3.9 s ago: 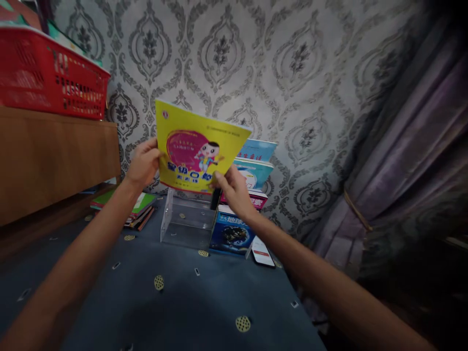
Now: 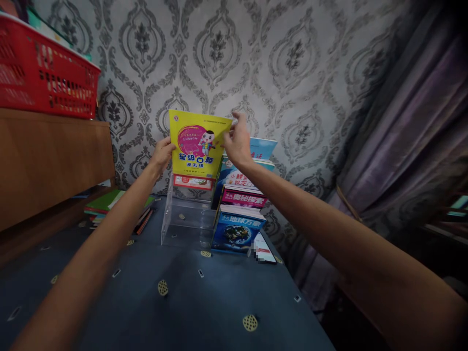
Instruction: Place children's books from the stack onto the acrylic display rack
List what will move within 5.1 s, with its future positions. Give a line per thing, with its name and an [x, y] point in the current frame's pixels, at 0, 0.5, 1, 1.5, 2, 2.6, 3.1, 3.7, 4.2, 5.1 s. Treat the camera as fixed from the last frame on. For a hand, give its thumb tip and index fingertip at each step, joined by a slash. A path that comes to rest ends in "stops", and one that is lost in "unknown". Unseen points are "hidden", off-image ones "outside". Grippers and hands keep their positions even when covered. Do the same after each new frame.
yellow children's workbook: [197, 145] [198, 146] [199, 148] [200, 158] stops
left hand: [178, 148]/[181, 142] [181, 146]/[183, 143] [181, 147]/[184, 143] [185, 157]/[188, 152] [182, 156]/[182, 154] [184, 155]/[181, 156] [183, 155]/[179, 156] [181, 158]/[177, 153] [183, 160]/[182, 159] [180, 160]/[178, 157]

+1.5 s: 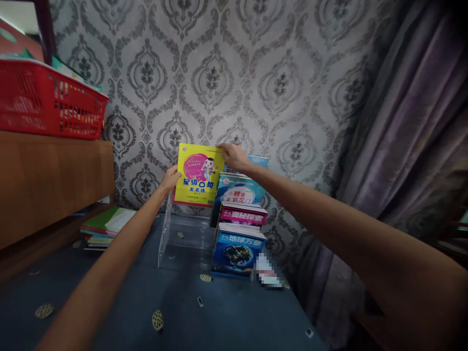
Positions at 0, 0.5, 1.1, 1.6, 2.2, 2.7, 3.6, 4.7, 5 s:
left hand: [184, 174]/[186, 170] [180, 174]/[180, 171] [182, 172]/[179, 173] [181, 172]/[178, 173] [179, 175]/[176, 170] [181, 177]/[180, 176] [178, 177]/[176, 174] [135, 226]/[139, 224] [134, 235]/[140, 231]

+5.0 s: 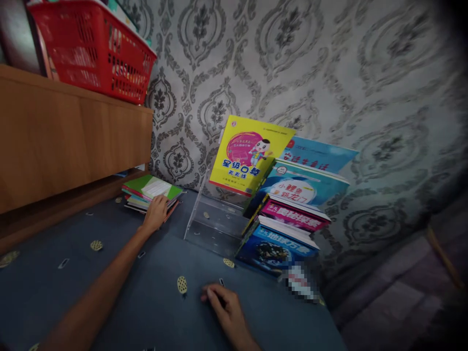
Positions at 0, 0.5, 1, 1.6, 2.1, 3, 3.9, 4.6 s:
green picture puzzle book: [152, 188] [152, 188] [152, 188] [152, 188] [152, 189] [148, 198] [152, 265] [169, 281]
left hand: [164, 205]/[170, 203] [166, 209]/[169, 201] [166, 209]/[170, 202] [186, 168]/[188, 168] [173, 201]/[167, 193] [149, 216]/[158, 206] [167, 291]/[176, 278] [158, 254]/[158, 243]
right hand: [205, 289]/[199, 300] [205, 289]/[199, 297] [204, 287]/[201, 300] [208, 288]/[200, 296] [208, 285]/[200, 300] [206, 289]/[197, 301] [215, 284]/[206, 279] [210, 293]/[201, 291]

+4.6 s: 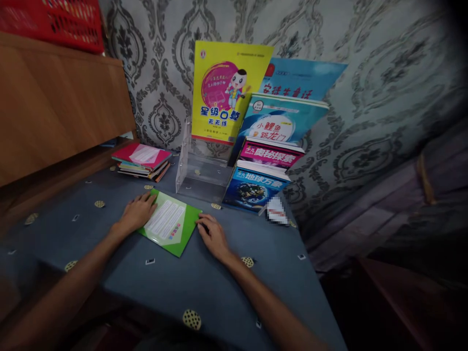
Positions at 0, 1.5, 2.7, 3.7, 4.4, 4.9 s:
green picture puzzle book: [166, 220] [211, 234] [217, 234] [220, 237] [219, 233] [216, 233]
left hand: [156, 204]/[156, 197] [206, 220]/[214, 215] [197, 210]/[196, 209] [208, 231]/[208, 223] [209, 254]/[224, 249] [211, 257]/[221, 250]
right hand: [199, 225]/[193, 224] [213, 232]/[213, 218] [232, 226]/[228, 215] [248, 223]/[244, 222] [238, 227]/[234, 218] [188, 228]/[181, 224]

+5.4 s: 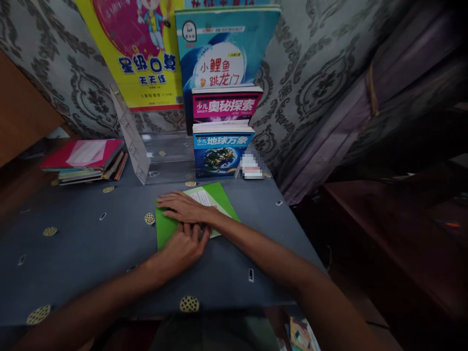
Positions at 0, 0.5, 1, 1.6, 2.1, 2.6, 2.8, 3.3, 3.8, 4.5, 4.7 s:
green picture puzzle book: [196, 215] [196, 215] [195, 214] [192, 203] [191, 211] [200, 224] stops
left hand: [196, 237]/[207, 224] [194, 238]/[208, 224] [198, 238]/[206, 224] [178, 213]/[186, 210] [166, 196]/[164, 195] [176, 210]/[167, 219] [172, 202]/[172, 207] [175, 201]/[179, 198] [176, 201]/[180, 197] [202, 209]/[206, 206] [214, 220]/[222, 215]
right hand: [162, 213]/[155, 210] [209, 199]/[200, 194] [218, 194]/[210, 193] [230, 180]/[217, 192] [226, 192]/[220, 193] [212, 201]/[222, 206] [214, 199]/[227, 205] [179, 200]/[175, 198] [192, 199]/[185, 195] [221, 194]/[212, 187] [220, 196]/[211, 188]

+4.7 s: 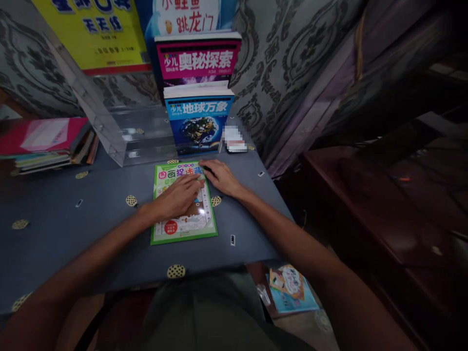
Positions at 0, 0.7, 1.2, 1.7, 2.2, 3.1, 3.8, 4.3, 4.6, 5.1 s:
green picture puzzle book: [183, 200] [183, 200] [181, 200] [181, 198] [181, 200] [165, 203] [152, 208] stops
left hand: [197, 195]/[205, 190] [191, 214]/[204, 207] [182, 199]/[193, 195] [181, 200]/[194, 195] [179, 201]/[195, 194] [189, 175]/[187, 166] [185, 184]/[188, 165] [184, 180]/[187, 160] [184, 179]/[187, 161] [186, 183]/[188, 162]
right hand: [204, 171]/[194, 164] [204, 172]/[197, 167] [153, 270]/[144, 259] [183, 282]/[168, 256] [212, 225]/[202, 211] [196, 163]/[187, 155] [198, 167]/[190, 163] [198, 168]/[190, 163] [198, 167]/[190, 163] [196, 168]/[186, 163]

